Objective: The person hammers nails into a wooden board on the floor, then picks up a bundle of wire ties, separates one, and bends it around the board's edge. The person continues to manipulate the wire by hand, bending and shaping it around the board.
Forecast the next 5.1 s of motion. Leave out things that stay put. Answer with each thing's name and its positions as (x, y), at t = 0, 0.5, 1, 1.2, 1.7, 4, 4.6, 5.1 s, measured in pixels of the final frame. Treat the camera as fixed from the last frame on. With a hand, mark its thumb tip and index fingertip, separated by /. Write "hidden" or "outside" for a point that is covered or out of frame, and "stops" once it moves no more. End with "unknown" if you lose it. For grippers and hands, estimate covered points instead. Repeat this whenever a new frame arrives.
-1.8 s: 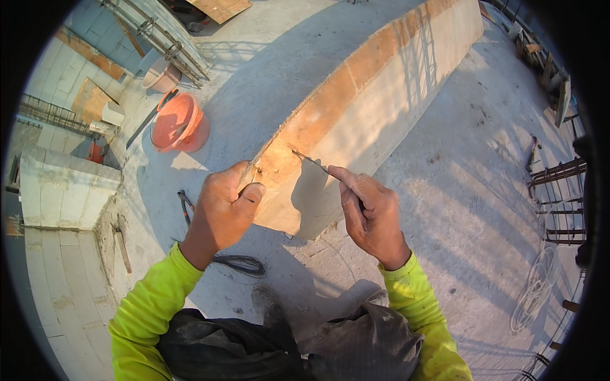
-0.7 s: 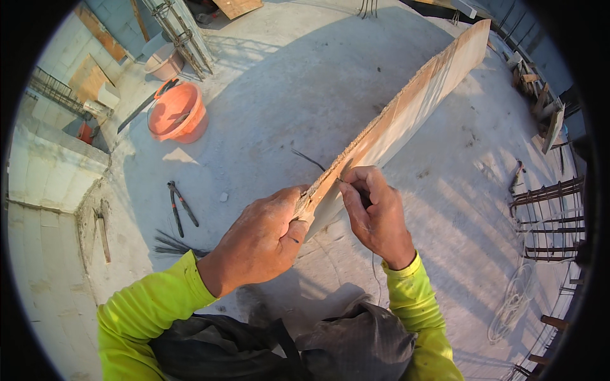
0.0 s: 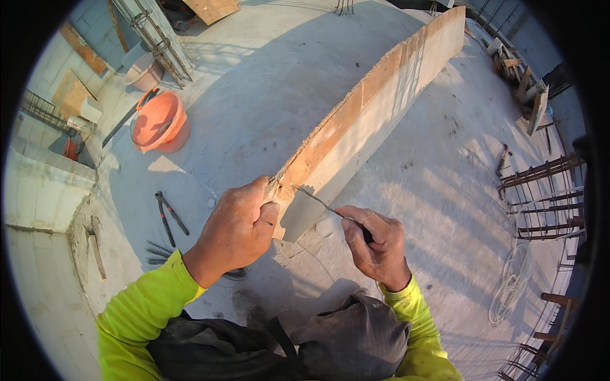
long plywood board: (367, 129) (359, 132) (357, 129) (358, 128) (399, 137) (410, 172) (411, 170) (411, 175)
twisted wire tie: (338, 213) (329, 206) (327, 204) (325, 212) (394, 207) hidden (286, 212) (292, 206)
left hand: (271, 205)/(268, 201) (267, 201)/(273, 186) (263, 202)/(274, 184) (266, 205)/(276, 185) (330, 272)/(333, 215) unknown
right hand: (349, 225)/(342, 209) (342, 217)/(331, 203) (340, 218)/(330, 198) (343, 229)/(330, 205) (400, 208)/(390, 200) (422, 223)/(438, 175) stops

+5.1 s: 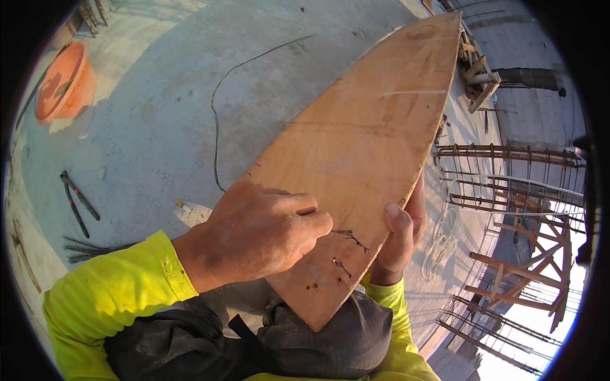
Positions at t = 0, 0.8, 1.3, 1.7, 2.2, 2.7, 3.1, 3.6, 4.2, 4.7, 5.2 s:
long plywood board: (367, 141) (370, 137) (369, 140) (366, 142) (363, 142) (363, 142) (363, 142) (363, 142) (354, 142) (382, 114) (382, 114)
bundle of wire ties: (95, 250) (95, 250) (95, 250) (95, 250) (95, 250) (95, 250) (95, 250) (95, 250) (95, 250) (109, 253) (44, 285)
twisted wire tie: (219, 183) (234, 173) (256, 157) (284, 162) (276, 170) (313, 220) (309, 223) (297, 219) (267, 250) stops
left hand: (298, 238)/(317, 230) (310, 235)/(318, 227) (303, 218)/(307, 216) (307, 220)/(323, 203) (293, 224)/(311, 212) (254, 219)/(262, 216) (269, 235)/(271, 224) (252, 243)/(257, 236) (143, 193)/(144, 175) (139, 243)/(140, 238) (90, 216)/(93, 209)
right hand: (393, 209)/(407, 151) (398, 212)/(407, 156) (380, 208)/(406, 148) (360, 228)/(378, 185) (367, 253)/(374, 247) (399, 281)/(403, 270) (345, 227)/(355, 204) (341, 227)/(342, 208) (402, 222)/(389, 192) (457, 155)/(470, 121) (282, 211)/(266, 172)

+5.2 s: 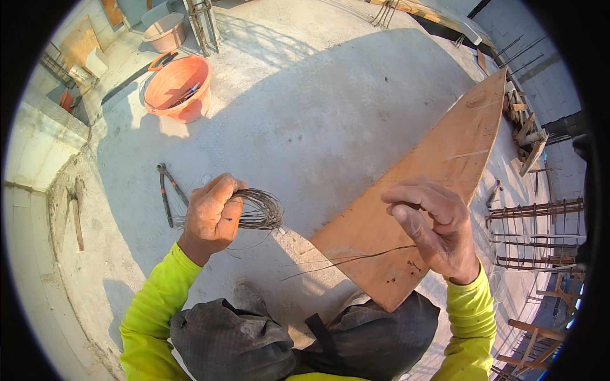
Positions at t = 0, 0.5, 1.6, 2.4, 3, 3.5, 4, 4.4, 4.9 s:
bundle of wire ties: (238, 210) (274, 226) (281, 232) (293, 232) (280, 224) (180, 225) stops
twisted wire tie: hidden hidden hidden (341, 217) (405, 189) (500, 157) (325, 198) (302, 179) (333, 206)
left hand: (231, 199)/(237, 195) (268, 207)/(284, 197) (275, 219)/(301, 193) (285, 221)/(311, 197) (265, 208)/(293, 186) (200, 226)/(208, 206) (339, 221)/(346, 171) (190, 208)/(188, 207) (318, 215)/(318, 210)
right hand: (402, 211)/(396, 192) (327, 242)/(316, 232) (329, 248)/(319, 240) (357, 238)/(351, 240) (446, 199)/(424, 207) (570, 203)/(567, 186) (342, 230)/(335, 218) (402, 180)/(404, 170) (380, 215)/(378, 201)

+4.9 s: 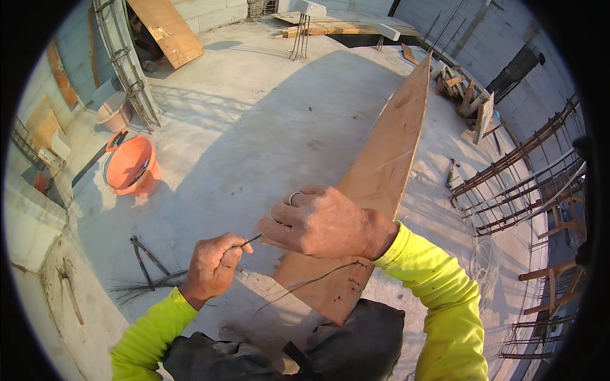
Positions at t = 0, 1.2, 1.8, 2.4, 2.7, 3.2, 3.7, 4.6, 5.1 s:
twisted wire tie: (250, 241) (274, 231) (271, 231) (273, 241) (266, 227) (264, 232) (255, 226) (273, 221) (269, 227)
left hand: (241, 251)/(245, 247) (270, 235)/(279, 241) (272, 237)/(283, 243) (269, 245)/(275, 249) (259, 236)/(272, 243) (256, 232)/(264, 232) (253, 228)/(260, 233) (264, 228)/(273, 234) (272, 228)/(273, 233)
right hand: (291, 237)/(283, 227) (309, 214)/(290, 197) (303, 232)/(283, 216) (298, 228)/(303, 222) (300, 208)/(288, 198) (284, 250)/(293, 245) (289, 243)/(287, 236) (308, 218)/(291, 202) (291, 210)/(296, 210)

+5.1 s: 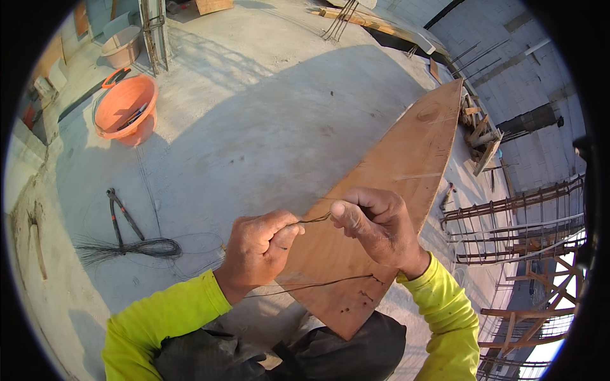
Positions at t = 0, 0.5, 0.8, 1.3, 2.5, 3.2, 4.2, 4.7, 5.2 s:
long plywood board: (386, 186) (386, 186) (386, 186) (386, 186) (391, 166) (421, 148) stops
twisted wire tie: (295, 223) (294, 222) (300, 248) (253, 214) (480, 73) (443, 147) (440, 153) (420, 153) (423, 157)
left hand: (297, 224)/(296, 229) (291, 229)/(294, 227) (297, 264)/(306, 255) (256, 214)/(261, 210) (478, 59)/(477, 69) (442, 145)/(442, 146) (445, 144)/(441, 152) (424, 149)/(423, 153) (421, 151)/(418, 156)
right hand: (334, 212)/(333, 211) (333, 219)/(326, 210) (333, 291)/(340, 295) (458, 186)/(464, 185) (380, 237)/(387, 232) (449, 175)/(453, 162) (445, 152)/(452, 164) (452, 179)/(447, 185) (444, 186)/(438, 192)

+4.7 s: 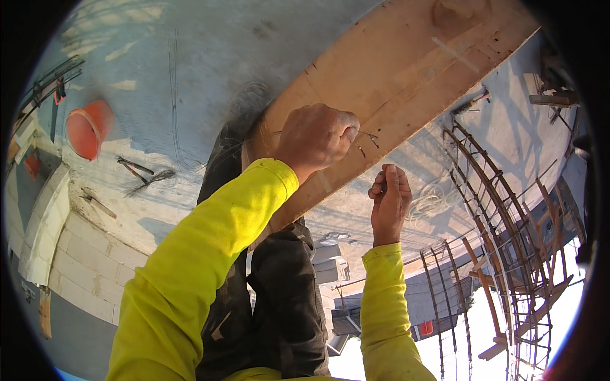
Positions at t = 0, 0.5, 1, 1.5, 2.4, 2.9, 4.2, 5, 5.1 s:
twisted wire tie: (334, 135) (330, 142) (335, 140) (338, 143) (313, 136) (344, 139) (331, 125) (337, 101) (337, 101)
left hand: (344, 129)/(346, 129) (332, 137)/(331, 136) (339, 139)/(337, 137) (348, 148)/(347, 138) (301, 132)/(298, 128) (324, 143)/(323, 137) (304, 129)/(319, 102) (171, 174)/(166, 186) (169, 167)/(166, 182)
right hand: (394, 166)/(383, 167) (378, 166)/(368, 166) (374, 160)/(363, 160) (370, 156)/(358, 142) (420, 198)/(415, 192) (412, 187)/(407, 181) (383, 176)/(374, 174) (373, 204)/(398, 190) (375, 213)/(398, 198)

